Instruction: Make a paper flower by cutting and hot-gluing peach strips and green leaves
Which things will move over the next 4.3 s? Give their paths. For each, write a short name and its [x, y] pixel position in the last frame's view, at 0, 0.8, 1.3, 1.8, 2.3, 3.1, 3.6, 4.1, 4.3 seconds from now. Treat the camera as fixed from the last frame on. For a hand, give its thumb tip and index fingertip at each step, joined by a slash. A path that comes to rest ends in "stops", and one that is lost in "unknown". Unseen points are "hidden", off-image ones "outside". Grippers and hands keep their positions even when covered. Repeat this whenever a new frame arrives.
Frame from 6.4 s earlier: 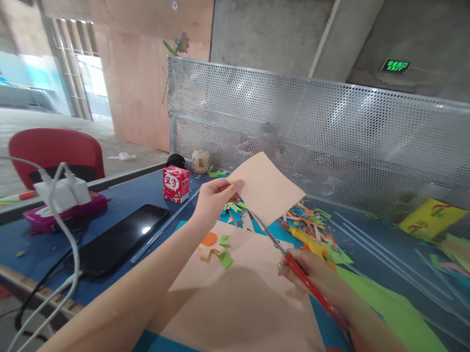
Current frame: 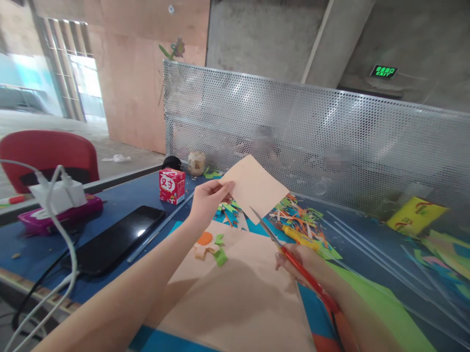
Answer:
small peach paper sheet: [254, 188] [254, 188] [257, 191] [261, 195] [264, 196] [264, 197] stops
left hand: [235, 183]/[233, 189] [237, 184]/[234, 190] [237, 187]/[235, 193] [240, 189]/[239, 194] [242, 191]/[239, 199] [244, 193]/[242, 201] [245, 194]/[242, 201] [248, 196]/[245, 202] [247, 196]/[246, 200]

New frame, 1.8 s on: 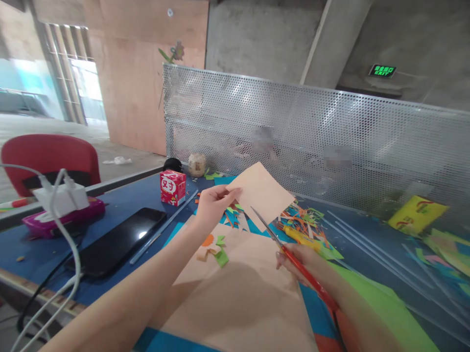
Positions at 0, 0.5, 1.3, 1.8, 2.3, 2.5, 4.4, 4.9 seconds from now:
small peach paper sheet: [261, 196] [264, 197] [265, 198] [266, 199] [267, 200] [267, 201] [264, 204] [267, 207]
left hand: [241, 190]/[240, 196] [242, 192]/[240, 200] [245, 194]/[242, 202] [246, 195]/[243, 202] [249, 197]/[246, 202] [247, 197]/[247, 201] [249, 196]/[251, 197] [249, 198]/[251, 201]
right hand: [271, 253]/[281, 268] [270, 253]/[277, 266] [270, 251]/[280, 268] [271, 252]/[279, 268] [270, 252]/[279, 269] [270, 253]/[278, 267] [267, 254]/[271, 262] unknown

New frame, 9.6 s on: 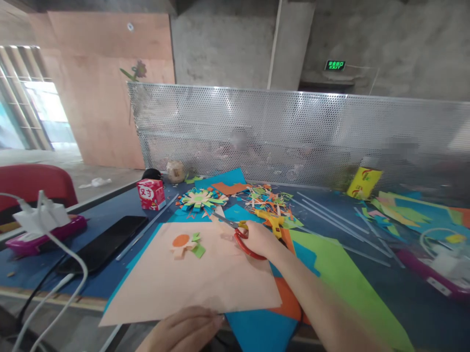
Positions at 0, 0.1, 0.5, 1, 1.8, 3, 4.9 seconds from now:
red-handled scissors: [239, 235] [241, 234] [237, 237] [241, 232] [243, 226] [259, 212] [250, 227]
peach paper strip: [218, 216] [218, 216] [218, 214] [217, 212] [217, 211] [230, 212] [217, 201]
right hand: [237, 233]/[243, 234] [237, 231]/[242, 233] [237, 237]/[242, 232] [240, 230]/[246, 231] [237, 226]/[245, 227] [243, 212]/[247, 210] [235, 227]/[238, 225]

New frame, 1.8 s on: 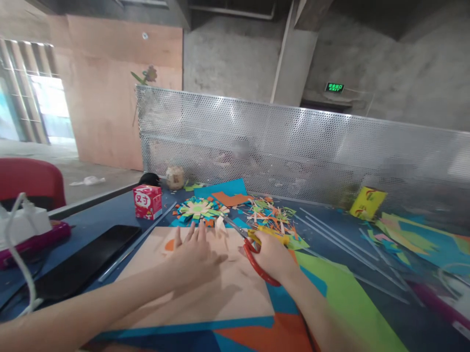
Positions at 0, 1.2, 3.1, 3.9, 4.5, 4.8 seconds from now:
red-handled scissors: [249, 245] [268, 231] [257, 247] [253, 254] stops
peach paper strip: [221, 226] [236, 228] [224, 216] [228, 220] stops
left hand: [225, 252]/[215, 227] [225, 215]/[229, 212] [225, 213]/[222, 216] [225, 215]/[223, 219] stops
right hand: [243, 245]/[251, 246] [251, 229]/[254, 227] [240, 246]/[243, 243] [237, 253]/[234, 247] [237, 254]/[237, 253] [236, 252]/[237, 255]

